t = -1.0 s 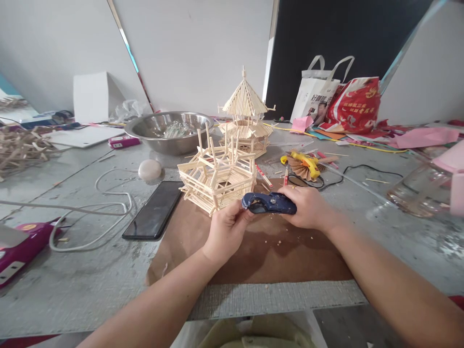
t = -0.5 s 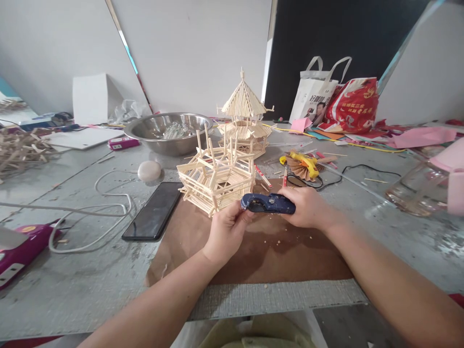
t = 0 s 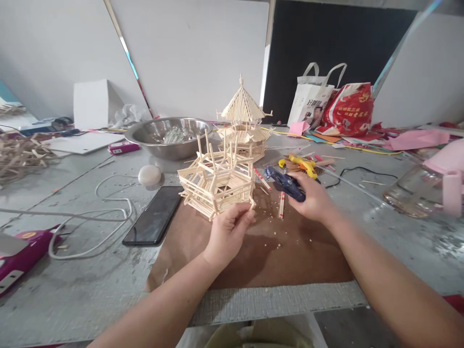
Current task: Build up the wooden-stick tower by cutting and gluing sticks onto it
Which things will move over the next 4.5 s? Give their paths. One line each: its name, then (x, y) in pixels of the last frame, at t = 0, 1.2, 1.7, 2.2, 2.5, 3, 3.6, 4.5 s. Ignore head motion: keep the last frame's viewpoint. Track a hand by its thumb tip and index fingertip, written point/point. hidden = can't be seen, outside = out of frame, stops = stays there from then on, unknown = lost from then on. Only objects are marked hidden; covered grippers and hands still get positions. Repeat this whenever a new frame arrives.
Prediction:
blue-handled cutters: (286, 184) (298, 193) (294, 183) stops
yellow hot glue gun: (303, 165) (303, 165) (300, 163) (311, 150) (315, 140) (291, 142) (246, 172) (242, 172)
short wooden stick: (252, 206) (265, 225) (219, 194) (204, 169) (200, 159) hidden hidden hidden
left hand: (252, 214)/(254, 214) (264, 228)/(265, 234) (224, 198)/(223, 199) (202, 170)/(201, 174) (200, 166)/(204, 158) (188, 141)/(183, 127) (193, 149)/(192, 153) (195, 150)/(195, 155)
right hand: (289, 195)/(283, 177) (300, 208)/(300, 187) (303, 169)/(309, 174) (307, 164)/(310, 164) (312, 149)/(313, 155) (284, 166)/(280, 160) (246, 190)/(251, 188) (242, 189)/(246, 185)

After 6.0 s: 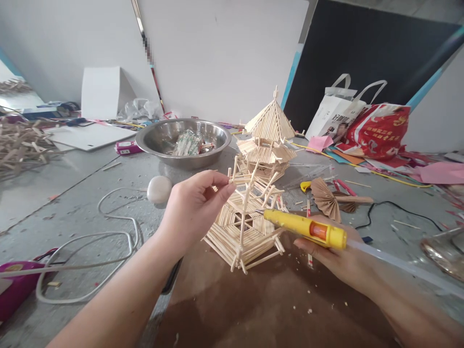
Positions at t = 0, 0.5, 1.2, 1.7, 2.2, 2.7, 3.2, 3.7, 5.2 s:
yellow hot glue gun: (306, 227) (312, 227) (316, 224) (346, 206) (341, 202) (335, 198) (329, 194) stops
short wooden stick: hidden hidden hidden hidden hidden (252, 192) (266, 205) (252, 214) (253, 214)
left hand: (232, 188)/(229, 191) (232, 189)/(228, 192) (232, 189)/(228, 191) (230, 188)/(227, 188) (236, 190)/(231, 192) (245, 195)/(243, 200) (259, 208)/(259, 212) (239, 221)/(238, 204) (244, 220)/(239, 216)
right hand: (297, 241)/(301, 236) (303, 239)/(303, 232) (308, 236)/(309, 230) (333, 217)/(332, 221) unknown

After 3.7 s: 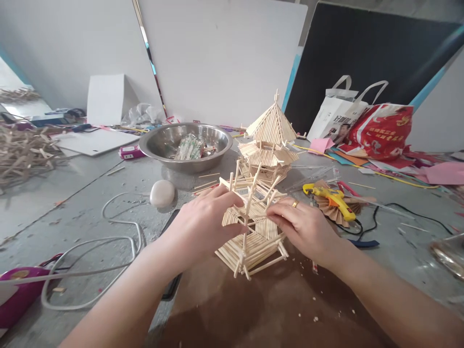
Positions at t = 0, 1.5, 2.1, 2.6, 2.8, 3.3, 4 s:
left hand: (241, 225)/(240, 209) (247, 225)/(242, 220) (248, 220)/(241, 223) (245, 218)/(241, 223) stops

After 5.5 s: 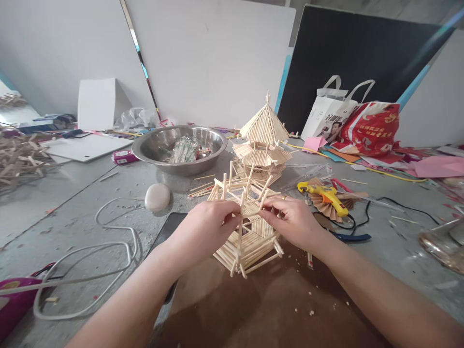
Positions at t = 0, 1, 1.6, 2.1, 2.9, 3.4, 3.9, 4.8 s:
left hand: (237, 218)/(235, 227) (200, 200)/(195, 212) (220, 199)/(215, 198) (212, 184)/(210, 188) (198, 177)/(197, 183) (203, 182)/(195, 190) unknown
right hand: (262, 212)/(258, 209) (288, 202)/(270, 188) (282, 205)/(273, 187) (283, 216)/(276, 196) (307, 193)/(304, 196) (304, 203)/(300, 206) (304, 204)/(299, 206) (293, 202)/(287, 197)

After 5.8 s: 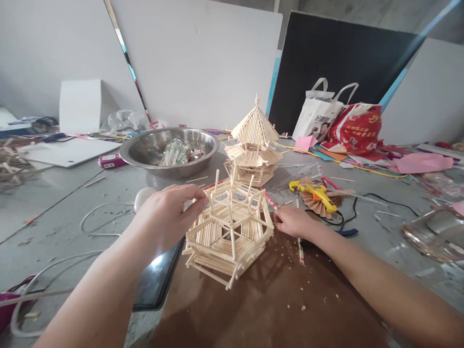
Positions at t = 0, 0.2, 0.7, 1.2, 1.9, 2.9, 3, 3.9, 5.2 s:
short wooden stick: hidden (280, 212) (285, 204) (267, 224) (251, 229) (243, 221) stops
left hand: (205, 201)/(202, 207) (204, 201)/(201, 206) (198, 199)/(197, 203) (241, 237)/(242, 232) (238, 237)/(231, 244) (230, 227)/(222, 234) (231, 227)/(223, 235) (232, 224)/(221, 236) (226, 228)/(222, 230)
right hand: (278, 223)/(278, 224) (284, 209)/(283, 211) (292, 202)/(286, 205) (278, 222)/(273, 224) (263, 227)/(261, 228) (252, 220)/(248, 220) (252, 220)/(249, 221) (248, 217)/(253, 214) (248, 221)/(253, 221)

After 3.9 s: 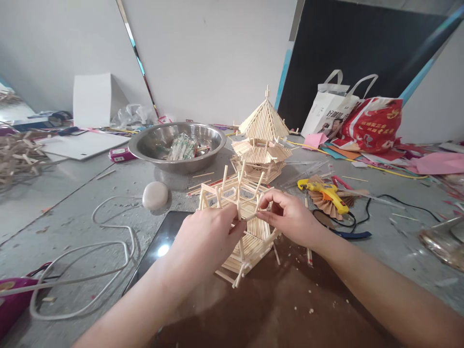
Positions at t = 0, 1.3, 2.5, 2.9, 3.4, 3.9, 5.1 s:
short wooden stick: (251, 217) (248, 219) (281, 254) (286, 268) hidden hidden (250, 219)
short wooden stick: (276, 253) (276, 253) (276, 253) (276, 253) (276, 249) (286, 250) (286, 250)
left hand: (239, 221)/(228, 233) (233, 225)/(228, 227) (232, 219)/(230, 229) (233, 220)/(232, 224) (234, 220)/(230, 226) stops
right hand: (256, 215)/(261, 212) (256, 218)/(261, 219) (287, 252)/(284, 254) (290, 263)/(290, 269) (280, 259)/(283, 259) (320, 253)/(320, 258) (261, 217)/(258, 215)

